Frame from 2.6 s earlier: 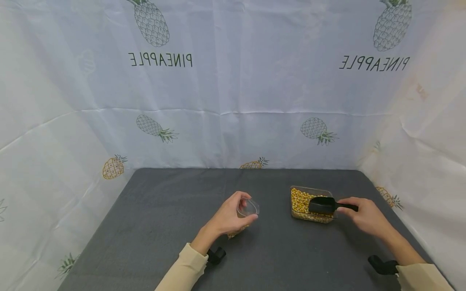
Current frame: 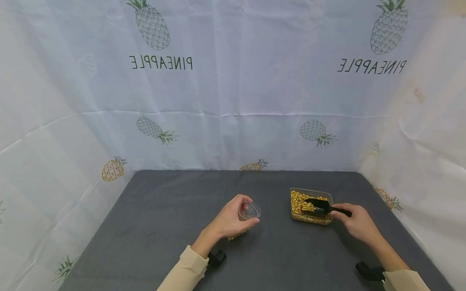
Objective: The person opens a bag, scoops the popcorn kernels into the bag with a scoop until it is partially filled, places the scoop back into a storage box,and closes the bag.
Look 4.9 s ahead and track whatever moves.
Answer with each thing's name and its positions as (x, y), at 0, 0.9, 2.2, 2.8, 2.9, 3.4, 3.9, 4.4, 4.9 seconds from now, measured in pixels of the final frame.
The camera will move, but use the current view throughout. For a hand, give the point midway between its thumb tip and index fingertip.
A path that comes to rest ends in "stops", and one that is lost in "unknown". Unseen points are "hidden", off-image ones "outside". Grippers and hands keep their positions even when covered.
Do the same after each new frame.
black plastic scoop: (322, 207) (317, 199) (290, 195) (279, 200) (278, 201) (272, 205) (268, 206) (265, 207) (263, 207)
right hand: (334, 212) (330, 204) (303, 196) (292, 202) (290, 203) (283, 207) (277, 208) (273, 210) (271, 211)

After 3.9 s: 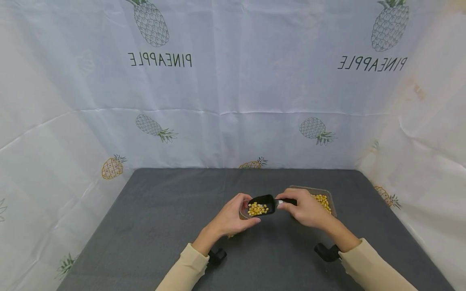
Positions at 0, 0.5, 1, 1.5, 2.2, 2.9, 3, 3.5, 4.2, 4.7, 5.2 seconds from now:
black plastic scoop: (268, 204) (265, 205) (263, 206) (275, 207) (301, 205) (324, 207) (324, 208) (324, 209) (318, 207) (322, 209) (322, 209)
left hand: (256, 212) (257, 212) (256, 212) (257, 213) (256, 214) (250, 204) (250, 205) (250, 206) (245, 202) (243, 199) (241, 197)
right hand: (277, 206) (273, 208) (270, 209) (284, 210) (313, 208) (334, 212) (334, 212) (335, 214) (325, 210) (308, 213) (286, 214)

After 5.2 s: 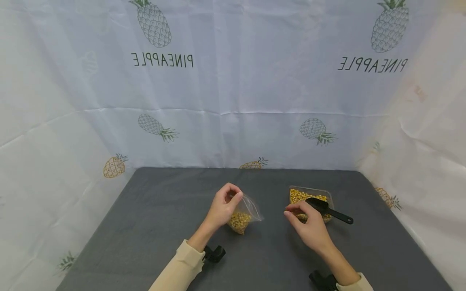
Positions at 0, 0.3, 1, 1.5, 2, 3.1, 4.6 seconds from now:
clear zip bag with popcorn kernels: (243, 216) (244, 214) (246, 214) (251, 214) stops
right hand: (286, 213) (273, 214) (266, 210) (269, 204) (269, 204) (269, 205) (265, 207)

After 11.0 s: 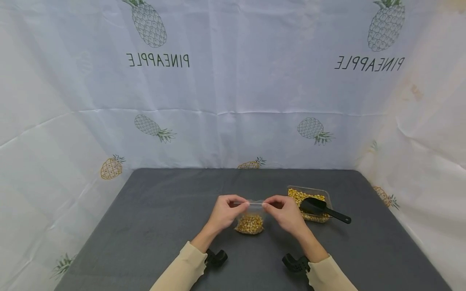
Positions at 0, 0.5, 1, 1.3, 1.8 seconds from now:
left hand: (249, 206) (244, 205) (241, 205) stops

